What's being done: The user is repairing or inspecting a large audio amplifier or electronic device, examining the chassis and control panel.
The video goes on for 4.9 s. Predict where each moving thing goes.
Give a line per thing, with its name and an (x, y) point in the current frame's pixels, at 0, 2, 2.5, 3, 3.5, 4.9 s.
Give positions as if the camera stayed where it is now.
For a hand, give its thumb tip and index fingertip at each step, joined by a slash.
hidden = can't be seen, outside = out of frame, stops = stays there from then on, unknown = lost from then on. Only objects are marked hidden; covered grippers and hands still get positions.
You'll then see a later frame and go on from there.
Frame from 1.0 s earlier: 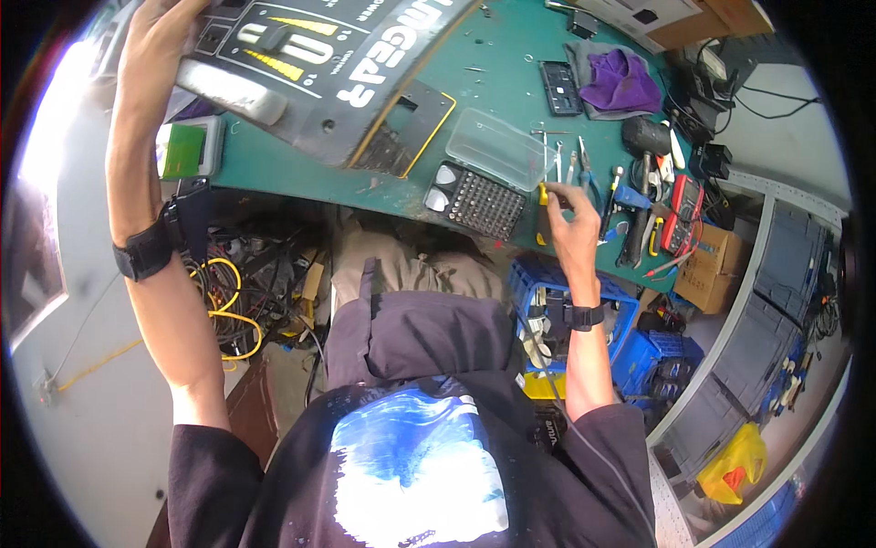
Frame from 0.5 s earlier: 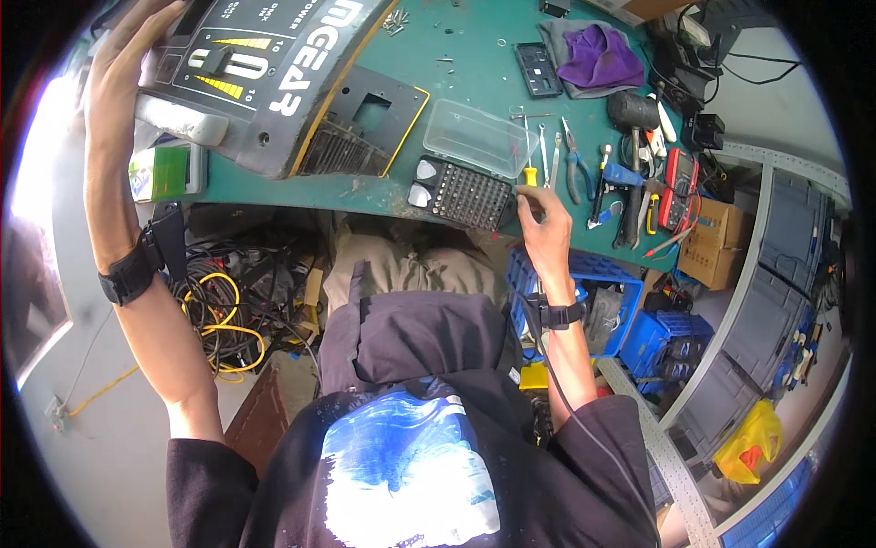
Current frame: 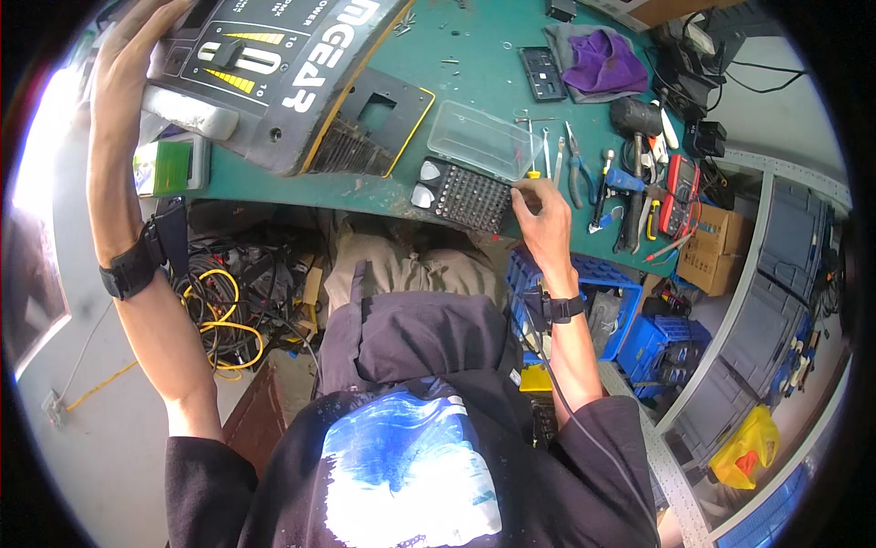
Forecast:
right hand: (518, 194)/(520, 187) (525, 204)/(528, 195) (520, 207)/(523, 200) (516, 204)/(517, 195) (520, 208)/(522, 200) (344, 124)/(312, 90)

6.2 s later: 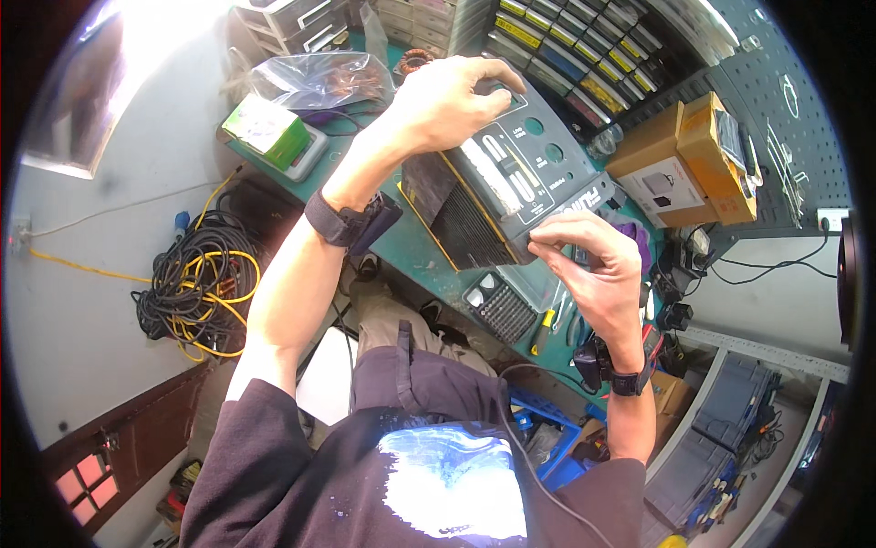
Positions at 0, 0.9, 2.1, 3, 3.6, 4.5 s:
small metal screwdriver bit: (528, 240) (526, 236) (572, 273) (564, 311) (557, 319) (534, 334)
left hand: (504, 95)/(515, 85) (503, 95)/(512, 87) (495, 97)/(504, 89) (487, 85)/(502, 82) (484, 81)/(501, 79) (472, 70)/(486, 67)
right hand: (540, 253)/(539, 237) (533, 247)/(535, 233) (580, 281)/(588, 267) (571, 319)/(568, 309) (564, 325)/(559, 316) (536, 338)/(536, 334)

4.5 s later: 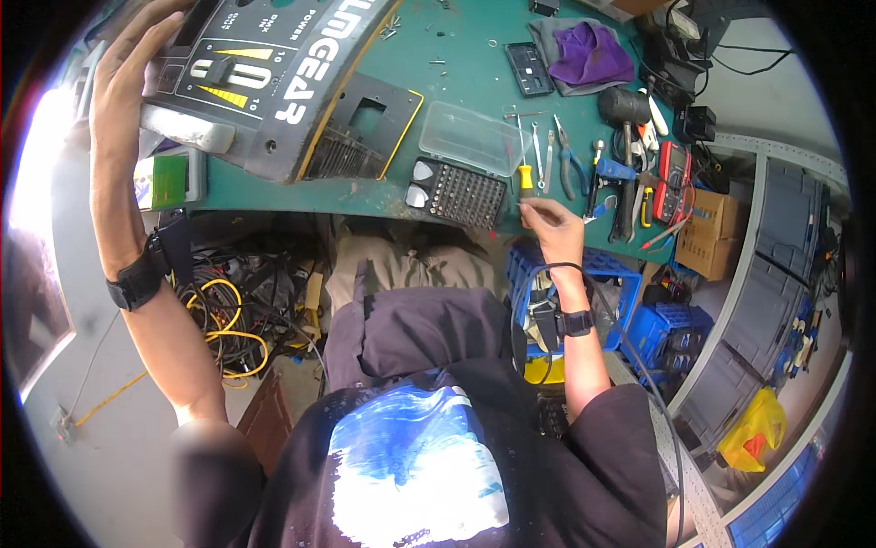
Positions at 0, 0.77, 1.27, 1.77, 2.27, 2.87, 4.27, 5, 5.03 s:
small metal screwdriver bit: (520, 204) (504, 194) hidden hidden hidden hidden hidden hidden hidden
left hand: (161, 27)/(191, 0) (112, 50)/(115, 24) (184, 9)/outside (186, 9)/outside (155, 30)/outside unknown
right hand: (523, 208)/(523, 202) (509, 201)/(512, 193) (505, 199)/(509, 194) (505, 194)/(509, 198) (532, 202)/(532, 206) (549, 224)/(550, 212) (542, 226)/(544, 215) stops

